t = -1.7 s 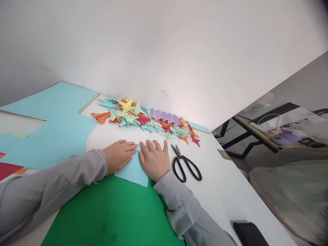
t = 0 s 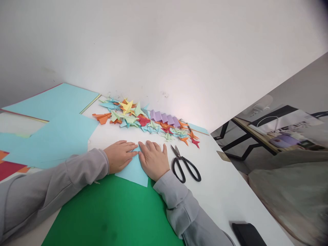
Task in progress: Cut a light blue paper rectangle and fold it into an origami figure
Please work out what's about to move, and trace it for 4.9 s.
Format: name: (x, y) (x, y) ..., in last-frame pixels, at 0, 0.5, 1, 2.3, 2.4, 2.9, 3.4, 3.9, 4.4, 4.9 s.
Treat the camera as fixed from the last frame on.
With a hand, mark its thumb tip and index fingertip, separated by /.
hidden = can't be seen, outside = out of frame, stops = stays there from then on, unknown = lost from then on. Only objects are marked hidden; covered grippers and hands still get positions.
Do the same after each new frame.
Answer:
light blue folded origami paper: (134, 169) (134, 169) (135, 169) (134, 167) (134, 168) (132, 166) (139, 159) (139, 176) (134, 176) (133, 181)
left hand: (131, 158)/(139, 153) (131, 158)/(138, 153) (132, 158)/(138, 153) (117, 174)/(126, 167) (115, 177)/(125, 170) (121, 156)/(118, 159) (146, 153)/(140, 150) (147, 158)/(132, 158) (146, 159)/(131, 160) (147, 157)/(133, 161)
right hand: (140, 151)/(139, 141) (140, 151)/(139, 142) (140, 151)/(138, 142) (140, 151)/(136, 144) (140, 151)/(137, 144) (140, 151)/(137, 143) (151, 141)/(148, 139) (141, 148)/(147, 154) (150, 141)/(145, 156) (147, 145)/(147, 160)

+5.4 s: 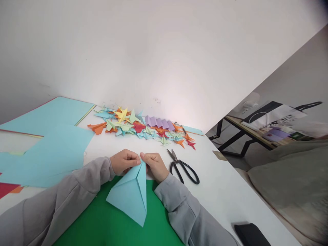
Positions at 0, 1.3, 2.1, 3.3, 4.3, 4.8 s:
light blue folded origami paper: (132, 193) (142, 176) (144, 171) (128, 190) (128, 183) (133, 186)
left hand: (144, 163)/(136, 167) (142, 160)/(131, 165) (142, 151)/(127, 165) (140, 150)/(134, 161) (139, 146)/(131, 157) (142, 157)/(132, 160)
right hand: (140, 153)/(145, 169) (152, 144)/(155, 157) (154, 143)/(155, 152) (131, 166)/(141, 177) (132, 162)/(142, 174) (129, 164)/(137, 176)

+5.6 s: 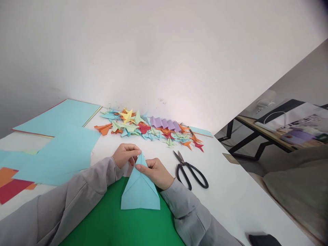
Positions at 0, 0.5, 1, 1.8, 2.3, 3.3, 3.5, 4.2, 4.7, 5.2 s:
light blue folded origami paper: (140, 187) (140, 188) (139, 186) (130, 201) (130, 194) (147, 169) (148, 168) (141, 184) (139, 186) (141, 187)
left hand: (143, 152)/(141, 155) (145, 152)/(142, 157) (146, 149)/(140, 156) (148, 166)/(147, 173) (147, 163)/(146, 171) (137, 156)/(132, 160) (134, 156)/(129, 160) (149, 162)/(141, 165) (148, 155)/(139, 160) (148, 155)/(138, 160)
right hand: (136, 166)/(141, 176) (135, 169)/(141, 178) (135, 166)/(139, 177) (143, 155)/(148, 172) (143, 155)/(146, 169) (158, 146)/(161, 150) (159, 146)/(160, 147) (150, 151)/(150, 163) (142, 160)/(147, 168) (136, 166)/(143, 172)

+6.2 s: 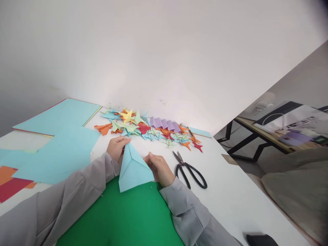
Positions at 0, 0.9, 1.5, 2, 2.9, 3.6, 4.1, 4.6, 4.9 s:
light blue folded origami paper: (133, 169) (141, 150) (140, 154) stops
left hand: (134, 138)/(126, 145) (131, 149)/(138, 150) (131, 159)/(136, 160) (132, 154)/(136, 152) (133, 155)/(129, 159) stops
right hand: (147, 154)/(143, 167) (150, 157)/(144, 156) (143, 165)/(140, 162) (144, 156)/(145, 161) (142, 156)/(146, 163) stops

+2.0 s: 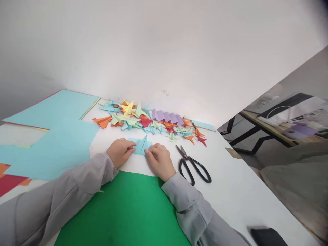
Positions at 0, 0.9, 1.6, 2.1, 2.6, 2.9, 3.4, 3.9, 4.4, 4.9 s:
left hand: (133, 149)/(137, 146) (134, 149)/(130, 154) (134, 150)/(130, 154) (133, 150)/(130, 154) (134, 150)/(130, 154) (133, 150)/(130, 154) (133, 150)/(135, 146) (134, 150)/(138, 148) (132, 150)/(139, 147) (138, 160)/(141, 157)
right hand: (145, 150)/(146, 156) (143, 151)/(148, 157) (143, 151)/(148, 158) (143, 151)/(148, 158) (143, 152)/(147, 157) (143, 152)/(148, 156) (143, 152)/(141, 147) (147, 153)/(141, 146) (147, 155)/(141, 147) (146, 154)/(140, 148)

